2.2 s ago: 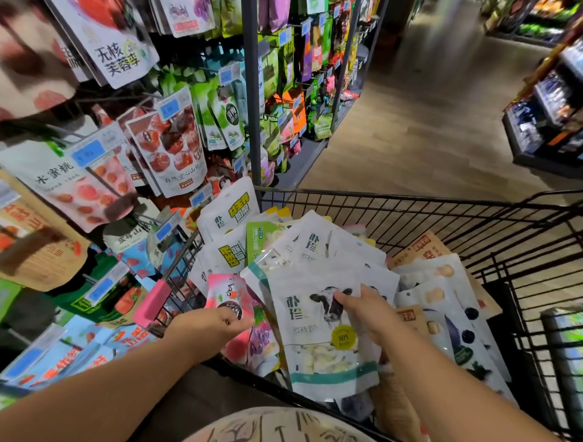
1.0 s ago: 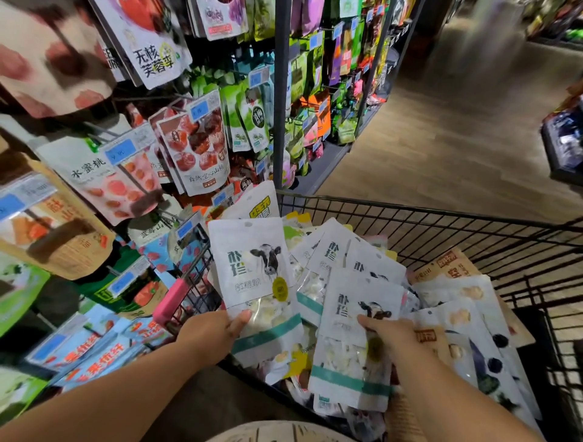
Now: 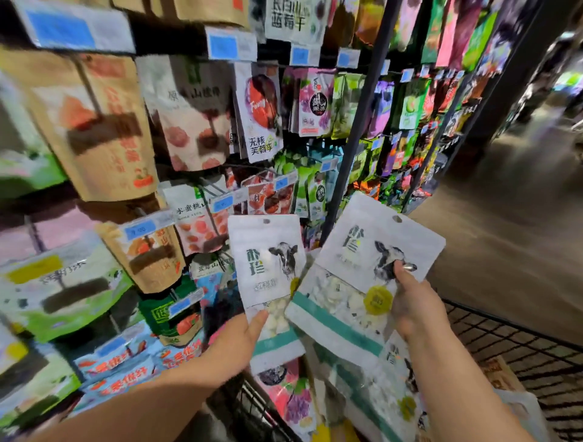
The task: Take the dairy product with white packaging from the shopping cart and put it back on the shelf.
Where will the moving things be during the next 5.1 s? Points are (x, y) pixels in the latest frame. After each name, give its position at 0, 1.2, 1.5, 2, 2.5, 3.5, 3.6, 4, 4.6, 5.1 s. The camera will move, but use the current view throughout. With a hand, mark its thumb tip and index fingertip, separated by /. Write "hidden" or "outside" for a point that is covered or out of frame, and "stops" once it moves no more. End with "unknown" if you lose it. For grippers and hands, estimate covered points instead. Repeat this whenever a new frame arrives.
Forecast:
white cow-print milk candy pouch: (269, 290) outside outside hidden hidden hidden hidden hidden hidden hidden
white cow-print milk candy pouch: (363, 276) outside outside outside hidden hidden hidden hidden hidden hidden
left hand: (271, 303)/(271, 313) outside outside unknown
right hand: (392, 264)/(394, 257) outside outside outside unknown

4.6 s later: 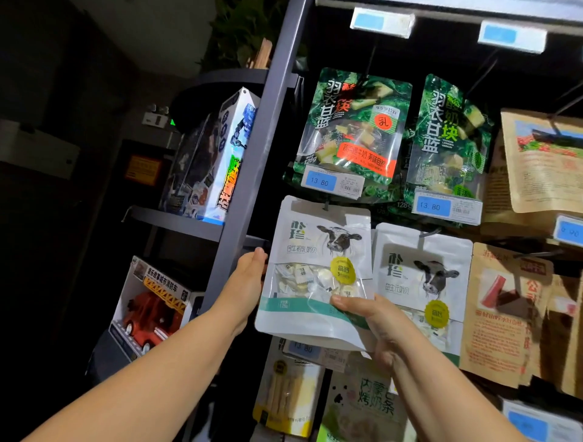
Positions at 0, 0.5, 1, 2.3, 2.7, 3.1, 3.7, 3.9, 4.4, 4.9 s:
white cow-print milk candy pouch: (317, 272) (318, 272) (319, 269) (351, 294) hidden hidden hidden hidden hidden hidden
left hand: (260, 246)/(271, 254) (308, 280)/(283, 262) (318, 281)/(297, 267) outside unknown
right hand: (328, 306)/(330, 303) (321, 299)/(327, 299) (327, 281)/(354, 292) outside unknown

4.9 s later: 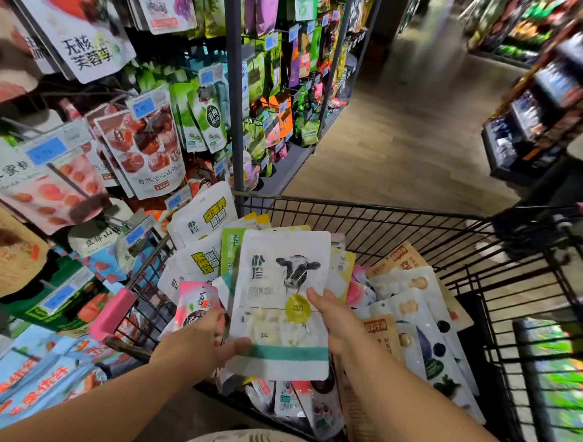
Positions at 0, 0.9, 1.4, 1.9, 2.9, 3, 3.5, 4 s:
white cow-print milk candy pouch: (281, 303) (239, 298) (238, 300) (238, 299) (234, 297) (235, 296) (235, 294) (233, 289)
white cow-print milk candy pouch: (283, 282) (300, 285) (301, 290) (298, 288) (299, 288) (298, 286) (299, 293) (313, 279)
left hand: (254, 340)/(232, 309) (231, 317)/(225, 341) (234, 315)/(217, 346) (231, 318)/(219, 341) (229, 319)/(211, 341) (230, 318)/(209, 344) (232, 316)/(212, 345) (213, 313)/(211, 296)
right hand: (304, 292)/(303, 290) (305, 322)/(306, 331) (303, 322)/(304, 330) (297, 319)/(303, 331) (305, 296)/(314, 306) (306, 296)/(317, 306) (300, 298)/(298, 301) (319, 282)/(323, 277)

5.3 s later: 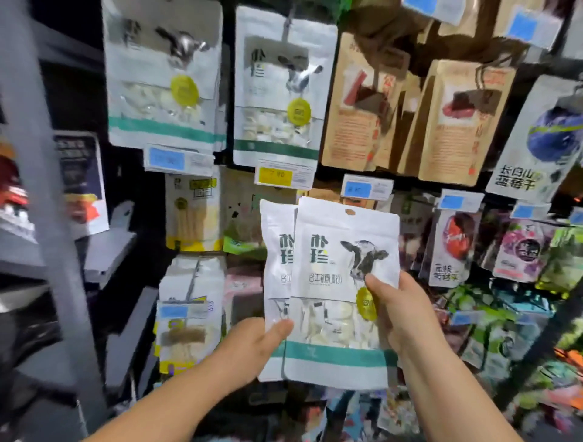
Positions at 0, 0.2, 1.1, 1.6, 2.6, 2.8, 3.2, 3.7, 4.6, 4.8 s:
white cow-print milk candy pouch: (278, 290) (235, 277) (79, 281) outside (8, 116) outside outside outside (152, 65) (151, 66)
white cow-print milk candy pouch: (343, 293) (304, 275) (173, 249) (108, 220) (166, 77) (160, 65) (152, 59) (168, 67) hidden hidden
left hand: (289, 316)/(270, 343) (252, 302)/(239, 338) (108, 294)/(134, 305) (31, 278)/(60, 295) outside/(42, 154) outside/(17, 163) outside outside (108, 72)/(131, 91) (109, 76)/(131, 91)
right hand: (364, 279)/(364, 269) (325, 256)/(326, 246) (193, 255)/(203, 219) (142, 241)/(147, 236) (173, 97)/(195, 104) (168, 76)/(204, 88) (167, 86)/(182, 80) (176, 89)/(209, 91) (197, 65)/(202, 86) (199, 73)/(201, 91)

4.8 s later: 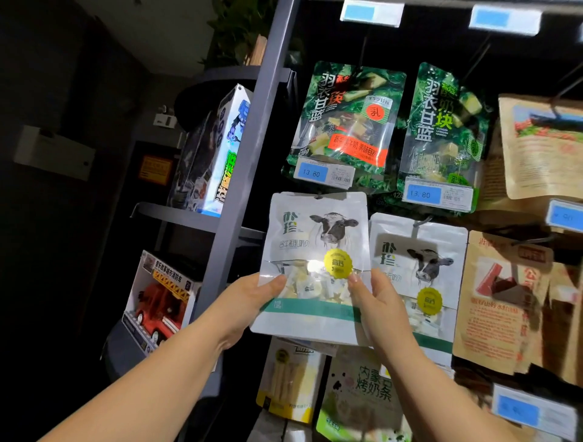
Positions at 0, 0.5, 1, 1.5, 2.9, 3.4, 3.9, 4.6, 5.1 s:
left hand: (285, 276)/(294, 282) (285, 262)/(294, 271) (280, 259)/(284, 266) (280, 271)/(274, 273) unknown
right hand: (350, 274)/(349, 287) (347, 265)/(353, 283) (337, 266)/(339, 276) (340, 288)/(345, 297) unknown

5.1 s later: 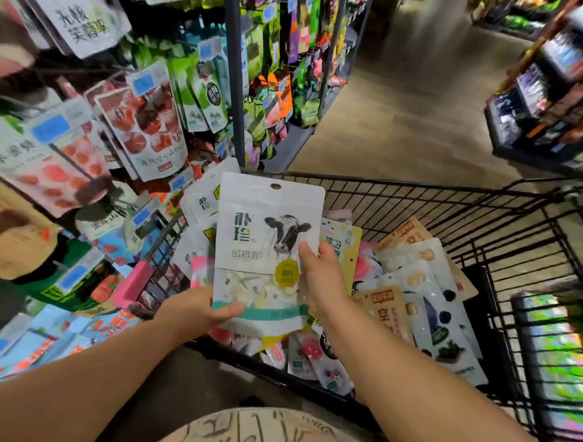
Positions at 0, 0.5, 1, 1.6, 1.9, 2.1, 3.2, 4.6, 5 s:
white cow-print milk candy pouch: (266, 255) (126, 167) outside hidden hidden hidden hidden hidden hidden
left hand: (250, 304)/(241, 300) (129, 240)/(125, 219) outside unknown
right hand: (296, 241)/(294, 236) (172, 161)/(170, 151) outside unknown

